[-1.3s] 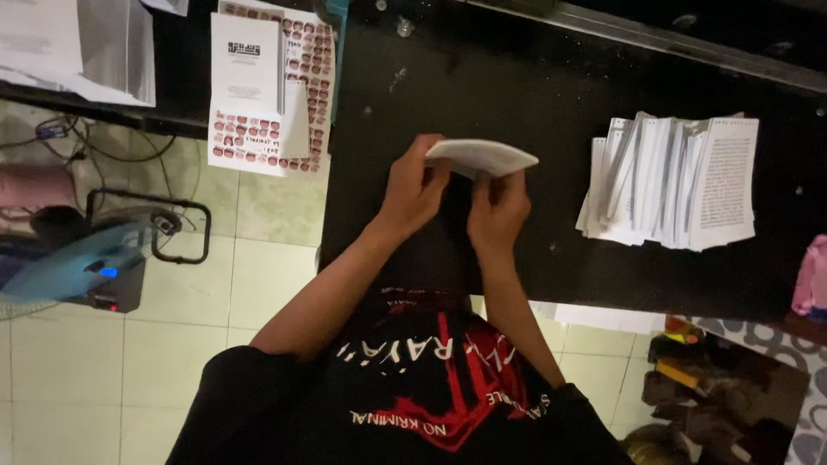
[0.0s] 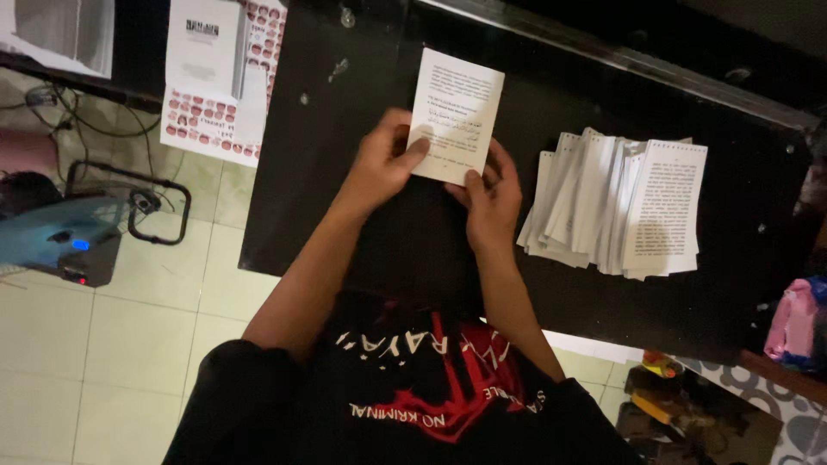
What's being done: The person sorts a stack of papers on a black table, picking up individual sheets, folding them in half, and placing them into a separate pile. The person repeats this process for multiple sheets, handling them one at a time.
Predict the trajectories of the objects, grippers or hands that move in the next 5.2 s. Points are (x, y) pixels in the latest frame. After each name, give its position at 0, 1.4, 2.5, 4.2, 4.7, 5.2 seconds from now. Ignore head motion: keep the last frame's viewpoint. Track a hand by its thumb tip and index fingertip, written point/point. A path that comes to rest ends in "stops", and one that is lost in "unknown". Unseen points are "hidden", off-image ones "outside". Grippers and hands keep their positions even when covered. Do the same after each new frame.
bundle of printed pages with blank back: (455, 116) (441, 53) (442, 71) (671, 219) (673, 206) (655, 193)
left hand: (423, 142)/(418, 122) (318, 114)/(259, 78) (318, 120)/(257, 81) (321, 121)/(266, 91) (355, 139)/(324, 98) (596, 186)/(539, 158)
right hand: (472, 170)/(494, 141) (451, 87)/(472, 58) (459, 110)/(481, 85) (617, 277)/(641, 263) (757, 244)/(747, 220) (689, 204)/(655, 202)

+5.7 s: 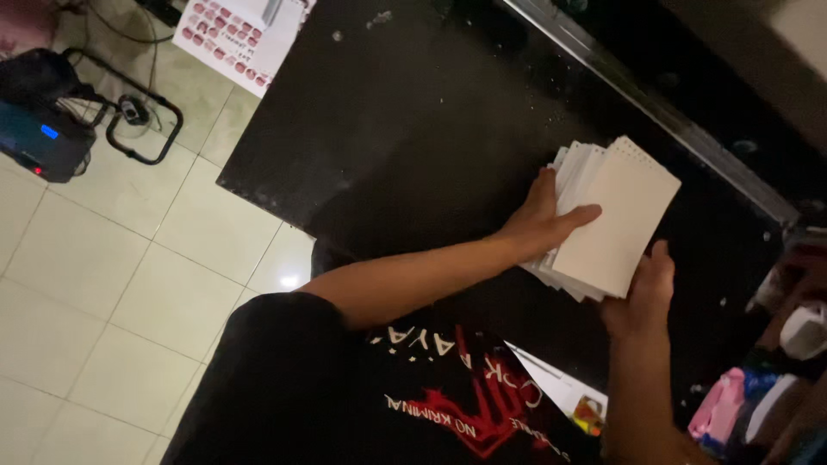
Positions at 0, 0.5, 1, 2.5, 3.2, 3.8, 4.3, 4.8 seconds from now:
bundle of printed pages with blank back: (619, 221) (605, 210) stops
bundle of pages with black logo cover: outside outside outside outside (444, 127) (441, 151) (455, 106) (471, 59)
left hand: (600, 202)/(543, 167) (566, 181)/(534, 156) outside outside (410, 124)/(415, 103) (411, 136)/(411, 132) (421, 119)/(422, 96) (361, 39)/outside
right hand: (649, 218)/(610, 216) (681, 256)/(630, 238) (273, 34)/(278, 15) outside (436, 154)/(448, 149) (443, 161)/(448, 158) (449, 166)/(493, 145) (472, 109)/(506, 87)

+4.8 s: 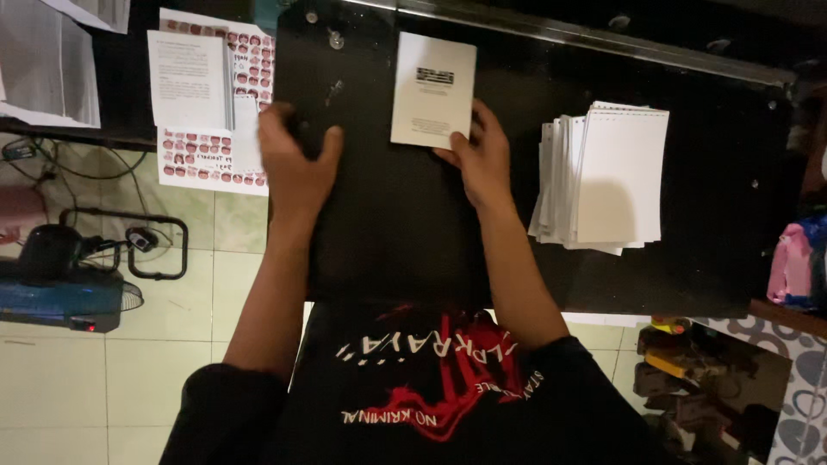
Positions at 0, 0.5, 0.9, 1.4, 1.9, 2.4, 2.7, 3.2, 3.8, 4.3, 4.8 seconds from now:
bundle of pages with black logo cover: (433, 90) (434, 61) (438, 65) (439, 63) (438, 58) (429, 136) (458, 186) (809, 195) (644, 190) stops
left hand: (336, 131)/(293, 108) (335, 144)/(280, 113) (333, 145)/(279, 112) (337, 146)/(280, 111) (335, 147)/(269, 116) (376, 193)/(346, 171) (454, 231)/(451, 212) (476, 261)/(489, 222) (359, 245)/(376, 231) (152, 156)/(157, 151) (163, 92)/(146, 78)
right hand: (454, 134)/(476, 100) (447, 98)/(463, 63) (445, 97)/(465, 64) (445, 99)/(463, 66) (447, 105)/(464, 65) (449, 198)/(471, 157) (494, 258)/(498, 217) (718, 289)/(727, 271) (615, 277)/(616, 269) (232, 173)/(225, 172) (157, 109)/(191, 88)

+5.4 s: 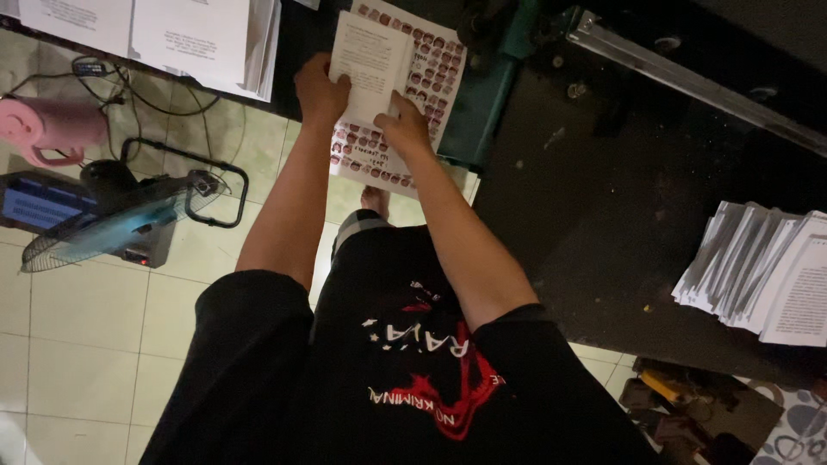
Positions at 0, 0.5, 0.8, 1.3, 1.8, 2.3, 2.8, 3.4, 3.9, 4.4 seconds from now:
bundle of pages with heading and Arabic text: (368, 67) (370, 67) (375, 68) (521, 118) (650, 243) (638, 246) (634, 237) (657, 197) (641, 151) (649, 114)
left hand: (340, 77)/(341, 65) (336, 77)/(338, 74) (342, 81)/(345, 70) (508, 152)/(522, 115) (672, 262)/(695, 245) (676, 264)/(673, 256) (646, 258)/(648, 255) (662, 238)/(662, 220) (584, 191)/(569, 173) (585, 197)/(558, 170)
right hand: (378, 117)/(390, 91) (375, 116)/(394, 89) (385, 112)/(400, 97) (539, 152)/(575, 99) (657, 266)/(695, 245) (649, 257)/(667, 247) (647, 253)/(659, 248) (670, 257)/(710, 229) (659, 204)/(687, 175) (663, 162)/(691, 130)

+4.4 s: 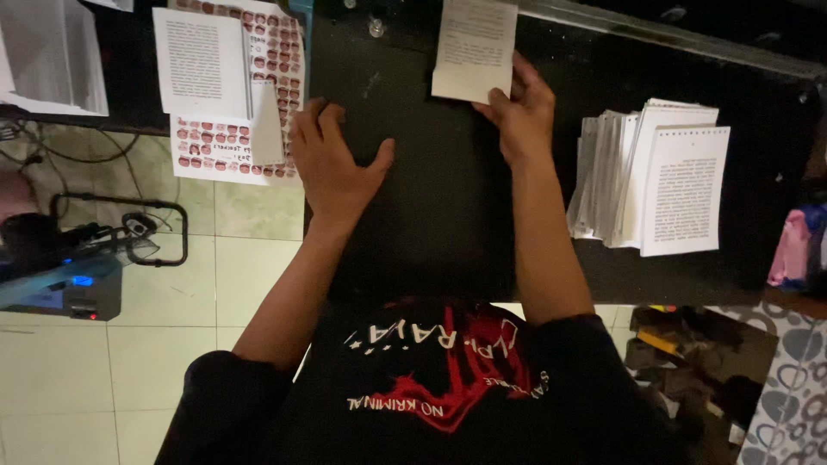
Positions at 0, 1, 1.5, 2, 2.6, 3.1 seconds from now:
bundle of pages with heading and Arabic text: (474, 49) (475, 54) (476, 60) (534, 167) outside (739, 210)
left hand: (386, 141)/(345, 117) (383, 146)/(342, 118) (383, 143)/(342, 121) (506, 189)/(513, 175) (593, 238)/(588, 207) (482, 242)/(480, 221)
right hand: (492, 94)/(513, 55) (490, 97)/(513, 58) (494, 111)/(514, 68) (554, 221)/(580, 173) (718, 267)/(733, 238) (663, 286)/(674, 266)

